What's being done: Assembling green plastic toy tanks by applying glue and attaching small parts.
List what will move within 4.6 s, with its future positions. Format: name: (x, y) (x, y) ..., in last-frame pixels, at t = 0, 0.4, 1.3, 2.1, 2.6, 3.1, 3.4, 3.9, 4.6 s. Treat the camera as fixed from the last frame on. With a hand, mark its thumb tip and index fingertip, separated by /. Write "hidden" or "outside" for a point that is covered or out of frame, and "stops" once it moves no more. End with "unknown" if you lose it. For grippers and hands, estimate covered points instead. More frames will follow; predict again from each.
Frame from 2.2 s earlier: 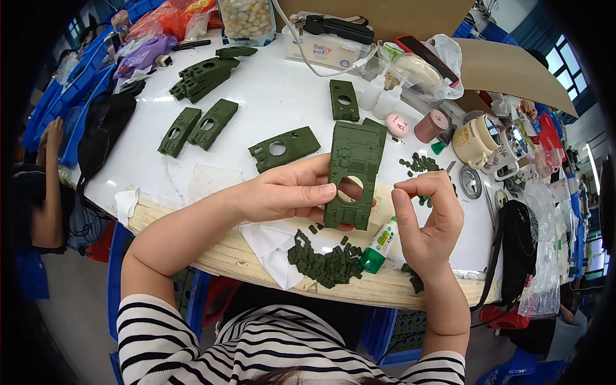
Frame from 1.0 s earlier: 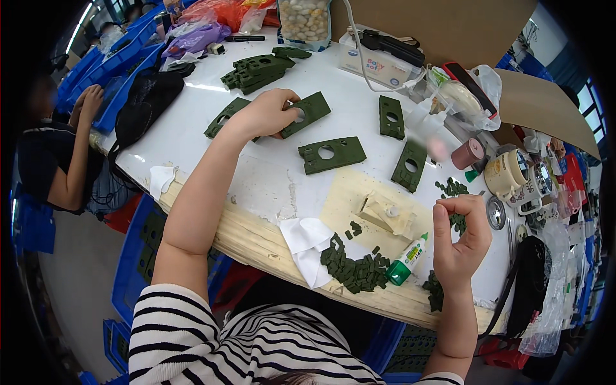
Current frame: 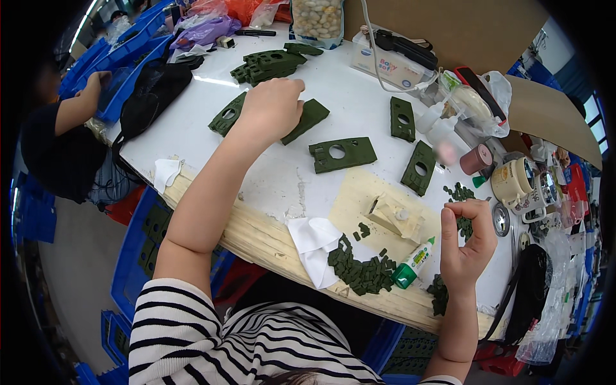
green plastic tank hull: (343, 154) (347, 155) (401, 219) (396, 185) (396, 193) (398, 212) (398, 212) (397, 224) (396, 226)
small round green hatch: hidden hidden hidden hidden (464, 195) (447, 215) (445, 213) (429, 218) (426, 219)
left hand: (303, 111)/(296, 96) (336, 175)/(346, 133) (379, 259)/(413, 180) (384, 217)/(400, 157) (384, 224)/(404, 166) (389, 242)/(410, 188) (389, 244)/(412, 190) (391, 253)/(417, 203) (389, 255)/(416, 208)
right hand: (445, 211)/(451, 213) (448, 211)/(452, 211) (404, 258)/(439, 200) (457, 217)/(462, 217) (468, 201)/(465, 191) (452, 220)/(449, 210) (451, 217)/(446, 212) (429, 229)/(432, 224) (427, 228)/(434, 225)

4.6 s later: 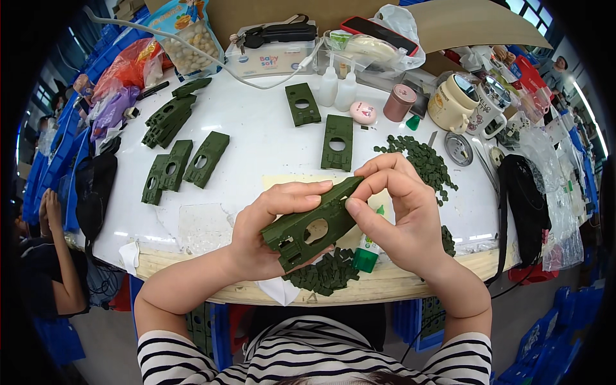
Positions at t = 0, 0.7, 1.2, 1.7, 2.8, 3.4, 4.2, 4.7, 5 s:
green plastic tank hull: (314, 223) (313, 224) (311, 206) (277, 152) hidden (279, 156) (282, 159) (296, 175) (293, 179)
small round green hatch: (346, 200) (342, 200) (330, 195) (298, 128) hidden (303, 135) (304, 139) (319, 155) (319, 162)
small rectangular green hatch: hidden hidden hidden hidden hidden (315, 261) (365, 195) (357, 194) (368, 187)
left hand: (327, 251)/(319, 199) (324, 253)/(317, 202) (310, 240)/(307, 178) (283, 185)/(267, 121) unknown
right hand: (351, 209)/(359, 202) (352, 208)/(363, 201) (366, 192)/(371, 190) (349, 253)/(346, 249) (336, 268)/(330, 264) (324, 262)/(321, 256) (368, 198)/(361, 186) (362, 200)/(358, 187) (372, 189)/(361, 180)

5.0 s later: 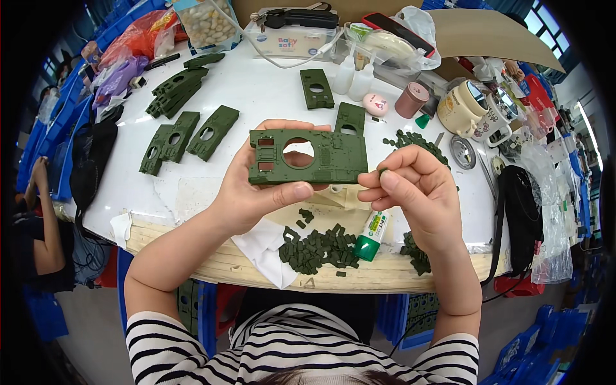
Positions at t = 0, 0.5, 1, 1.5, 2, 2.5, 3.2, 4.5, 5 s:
green plastic tank hull: (308, 157) (320, 177) (346, 223) (347, 225) (346, 224) (345, 223) (345, 222) (345, 222) (334, 227)
small rectangular green hatch: (382, 173) (384, 172) (353, 200) (340, 209) (341, 208) (339, 207) (337, 207) (338, 206) (343, 196)
left hand: (312, 186)/(306, 126) (309, 183)/(327, 137) (340, 239)/(354, 183) (342, 244)/(358, 187) (342, 245)/(358, 186) (339, 244)/(358, 188) (338, 245)/(358, 185) (338, 248)/(357, 184) (327, 220)/(354, 214)
right hand: (387, 175)/(376, 165) (393, 171)/(380, 167) (359, 213)/(360, 205) (351, 220)/(355, 214) (350, 219)/(355, 213) (349, 218)/(358, 212) (349, 217)/(359, 212) (347, 218)/(359, 210) (365, 221)/(364, 162)

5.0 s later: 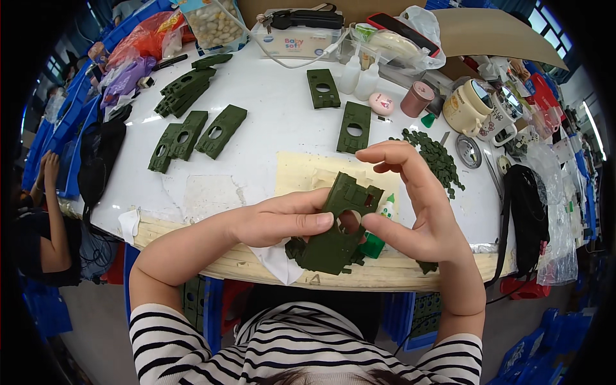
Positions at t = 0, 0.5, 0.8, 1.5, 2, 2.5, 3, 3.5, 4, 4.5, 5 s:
green plastic tank hull: (340, 223) (336, 232) (331, 188) (324, 182) (319, 169) (307, 153) (310, 156) stops
small rectangular green hatch: (349, 193) (365, 206) (374, 185) (364, 197) (354, 191) (342, 175) (348, 178) hidden hidden hidden hidden
small rectangular green hatch: hidden hidden hidden (426, 218) (403, 184) (367, 178) (352, 194) (345, 195) stops
left hand: (333, 215)/(360, 211) (332, 203)/(360, 220) (334, 225)/(340, 149) (332, 201)/(341, 144) (314, 181)/(333, 131) (305, 167)/(314, 118) (310, 175)/(317, 119) (315, 180)/(319, 123) (315, 182)/(320, 123) (314, 182)/(319, 125) (310, 177)/(319, 119)
right hand: (370, 217)/(369, 159) (365, 250)/(357, 181) (353, 227)/(382, 161) (431, 222)/(436, 216) (412, 184)/(407, 177) (375, 186)/(366, 174) (363, 199)/(367, 194) (355, 205)/(359, 197) (354, 203)/(359, 195) (353, 202)/(360, 195) (358, 201)/(359, 190)

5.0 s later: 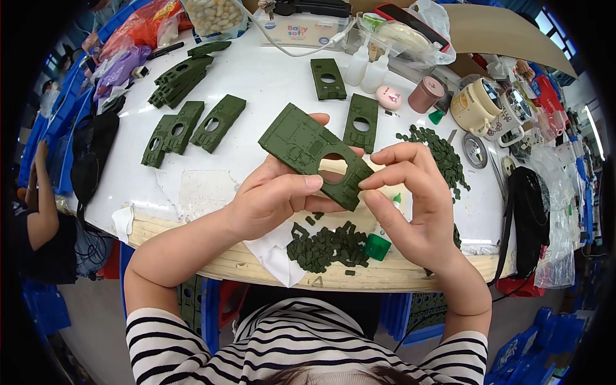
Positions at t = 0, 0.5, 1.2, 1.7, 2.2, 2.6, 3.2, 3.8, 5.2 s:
green plastic tank hull: (316, 156) (310, 152) (315, 153) (311, 169) (307, 166) (256, 128) (256, 124) (243, 119) (238, 119)
small rectangular green hatch: (350, 193) (345, 190) (344, 194) (308, 214) (301, 209) hidden hidden hidden hidden
left hand: (316, 178)/(325, 112) (312, 179)/(317, 106) (311, 176)/(326, 111) (298, 183)/(348, 147) (294, 171)/(339, 141) (264, 121)/(259, 132) (269, 137)/(244, 105) (246, 146)/(223, 137) (248, 130)/(224, 113)
right hand: (366, 203)/(367, 192) (357, 208)/(356, 191) (352, 214)/(370, 189) (375, 190)/(387, 187) (370, 190)/(382, 189) (373, 190)/(382, 192) (371, 190)/(382, 193) (412, 144)/(420, 149) (406, 235)/(383, 227)

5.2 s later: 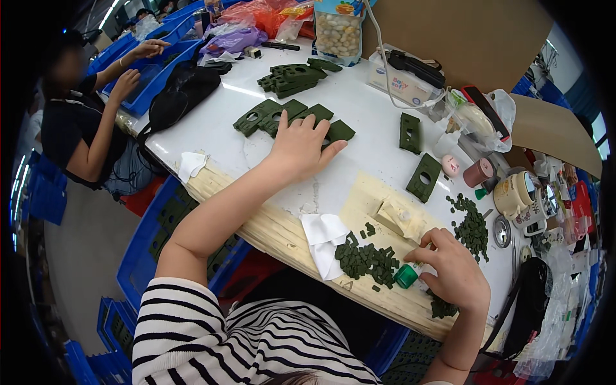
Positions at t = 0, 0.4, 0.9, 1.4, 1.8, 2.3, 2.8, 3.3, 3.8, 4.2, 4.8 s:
green plastic tank hull: (314, 116) (314, 116) (314, 116) (314, 116) (318, 118) (323, 122) (328, 125) (318, 124) (251, 225) (247, 233) (248, 254)
green plastic tank hull: (335, 134) (328, 141) (328, 141) (315, 126) (311, 139) (319, 136) (317, 143) (308, 147) (227, 254) (221, 257) (222, 267)
green plastic tank hull: (254, 116) (244, 121) (254, 120) (263, 120) (269, 120) (274, 120) (264, 124) (185, 205) (145, 262) (158, 286) (159, 285)
green plastic tank hull: (282, 115) (287, 114) (288, 122) hidden hidden hidden hidden (281, 127) (142, 271) (157, 297) (159, 301)
left hand: (339, 146)/(323, 124) (313, 119)/(283, 109) (295, 104)/(273, 99) (293, 113)/(272, 107) (306, 118)/(288, 100) (308, 123)/(296, 99) (298, 137)/(294, 117) (280, 143)/(273, 125) (153, 279)/(146, 274) (168, 302)/(159, 296) (159, 296)/(152, 288)
right hand: (428, 275)/(414, 262) (430, 277)/(415, 262) (377, 234)/(381, 210) (301, 150)/(316, 134) (308, 154)/(317, 138) (303, 154)/(315, 137) (310, 160)/(319, 141) (297, 172)/(306, 149) (227, 284)/(220, 259) (222, 286)/(214, 262) (229, 304)/(215, 281)

